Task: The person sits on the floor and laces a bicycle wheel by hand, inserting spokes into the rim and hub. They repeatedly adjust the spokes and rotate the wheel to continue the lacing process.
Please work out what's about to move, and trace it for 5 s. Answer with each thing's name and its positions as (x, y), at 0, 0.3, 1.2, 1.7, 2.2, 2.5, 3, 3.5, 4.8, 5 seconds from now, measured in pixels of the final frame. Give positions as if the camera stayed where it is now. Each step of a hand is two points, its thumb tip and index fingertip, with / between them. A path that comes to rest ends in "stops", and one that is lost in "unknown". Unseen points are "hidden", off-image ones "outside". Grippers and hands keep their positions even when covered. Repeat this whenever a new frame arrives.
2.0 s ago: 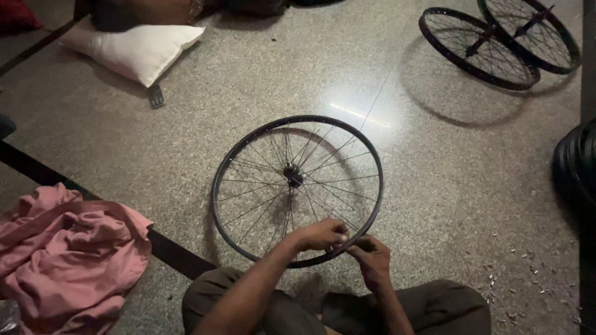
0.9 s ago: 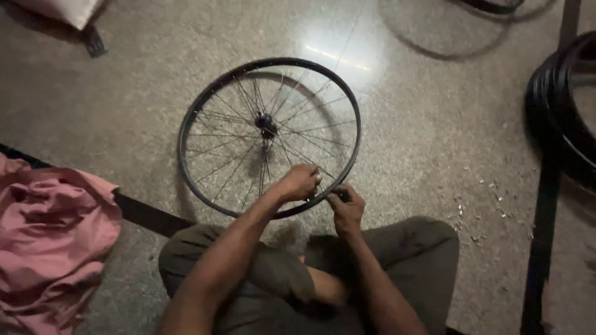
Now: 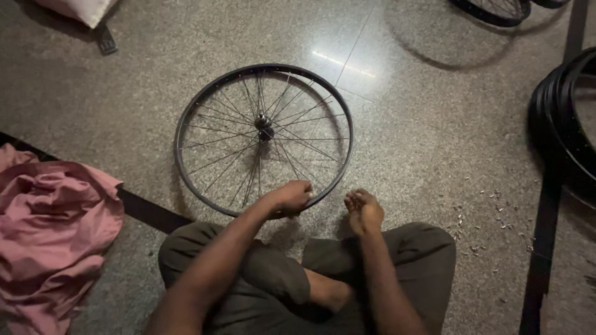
black spoked bicycle wheel: (264, 137) (265, 132) (264, 135) (262, 140) (268, 147) (268, 147) (266, 147) (267, 146) (255, 151) (250, 151)
left hand: (308, 195)/(303, 200) (312, 186)/(306, 194) (315, 191)/(312, 197) (316, 190)/(313, 196) (319, 195)/(317, 198) (320, 199)/(318, 201) (323, 195)/(319, 198) (323, 196)/(317, 200) (276, 210)/(273, 205) (287, 214)/(285, 212)
right hand: (355, 194)/(351, 188) (320, 203)/(322, 197) (318, 203)/(320, 199) (321, 204)/(322, 200) (327, 208)/(328, 205) (328, 208)/(329, 204) (326, 209)/(324, 205) (322, 210)/(322, 206) (315, 195)/(315, 194) (313, 194)/(313, 193)

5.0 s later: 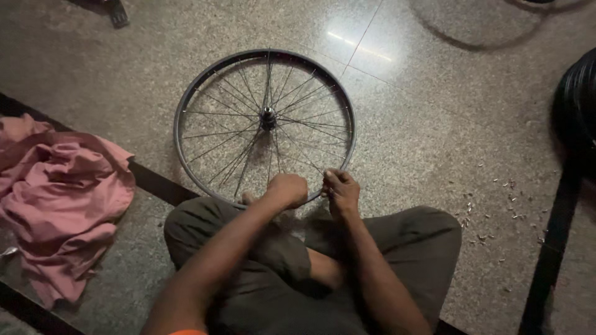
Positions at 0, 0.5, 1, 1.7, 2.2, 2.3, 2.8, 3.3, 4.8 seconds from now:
left hand: (301, 192)/(298, 190) (315, 187)/(311, 184) (324, 182)/(321, 188) (330, 180)/(327, 186) (329, 183)/(328, 189) (329, 189)/(326, 193) (325, 191)/(321, 190) (326, 189)/(321, 189) (296, 151)/(289, 147)
right hand: (328, 173)/(328, 173) (330, 184)/(328, 180) (327, 193)/(328, 190) (329, 193)/(332, 191) (331, 193)/(336, 191) (329, 196)/(333, 192) (332, 197)/(333, 194) (331, 196)/(332, 195) (327, 143)/(334, 140)

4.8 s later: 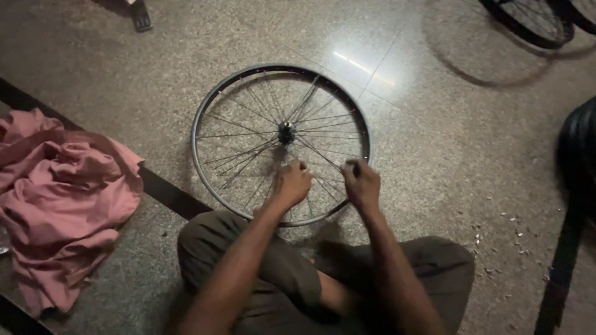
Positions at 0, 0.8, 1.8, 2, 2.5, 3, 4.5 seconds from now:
left hand: (311, 172)/(302, 167) (301, 160)/(299, 155) (304, 156)/(303, 151) (305, 156)/(305, 151) (317, 173)/(311, 166) (327, 202)/(321, 194) (341, 190)/(329, 184)
right hand: (343, 167)/(349, 164) (315, 161)/(318, 155) (314, 165)/(323, 167) (328, 185)/(331, 187) (343, 194)/(339, 191) (359, 203)/(352, 204) (339, 208)/(346, 205)

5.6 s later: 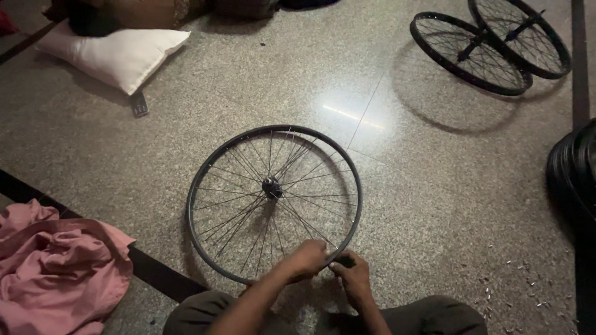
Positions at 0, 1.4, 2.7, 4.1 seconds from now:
left hand: (330, 254)/(321, 255) (327, 257)/(319, 256) (308, 261)/(306, 258) (331, 253)/(328, 256)
right hand: (332, 265)/(332, 258) (364, 251)/(362, 245) (332, 257)/(333, 254) (338, 264)/(341, 262)

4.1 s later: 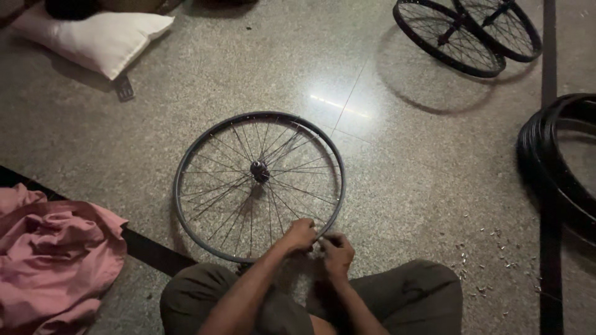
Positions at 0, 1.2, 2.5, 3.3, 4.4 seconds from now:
black spoked bicycle wheel: (260, 182) (261, 181) (263, 182) (271, 191) (264, 182)
left hand: (316, 230)/(313, 232) (319, 231)/(315, 234) (318, 231)/(313, 234) (310, 259)/(303, 257) (304, 249)/(298, 250)
right hand: (323, 239)/(325, 237) (321, 239)/(322, 234) (323, 241)/(322, 237) (318, 267)/(313, 263) (311, 261)/(309, 259)

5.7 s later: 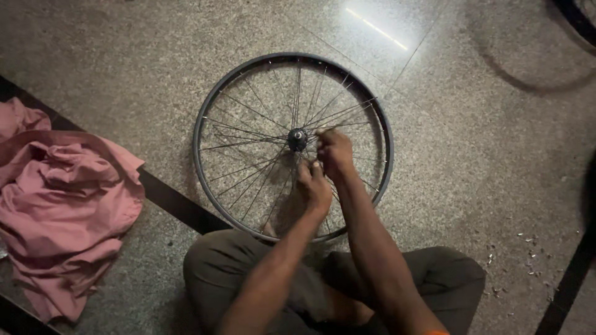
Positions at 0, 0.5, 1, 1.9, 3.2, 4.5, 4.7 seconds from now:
black spoked bicycle wheel: (294, 145) (288, 144) (294, 134) (298, 140) (303, 149) (300, 129) (300, 131)
left hand: (315, 164)/(314, 162) (319, 164)/(315, 165) (339, 203)/(329, 194) (334, 212)/(326, 207) (347, 207)/(341, 201) (347, 192)/(341, 187) (348, 196)/(340, 191)
right hand: (322, 145)/(316, 137) (381, 240)/(383, 235) (468, 276)/(501, 277) (508, 212)/(527, 200) (534, 249)/(527, 244) (360, 215)/(358, 209) (355, 213)/(358, 209)

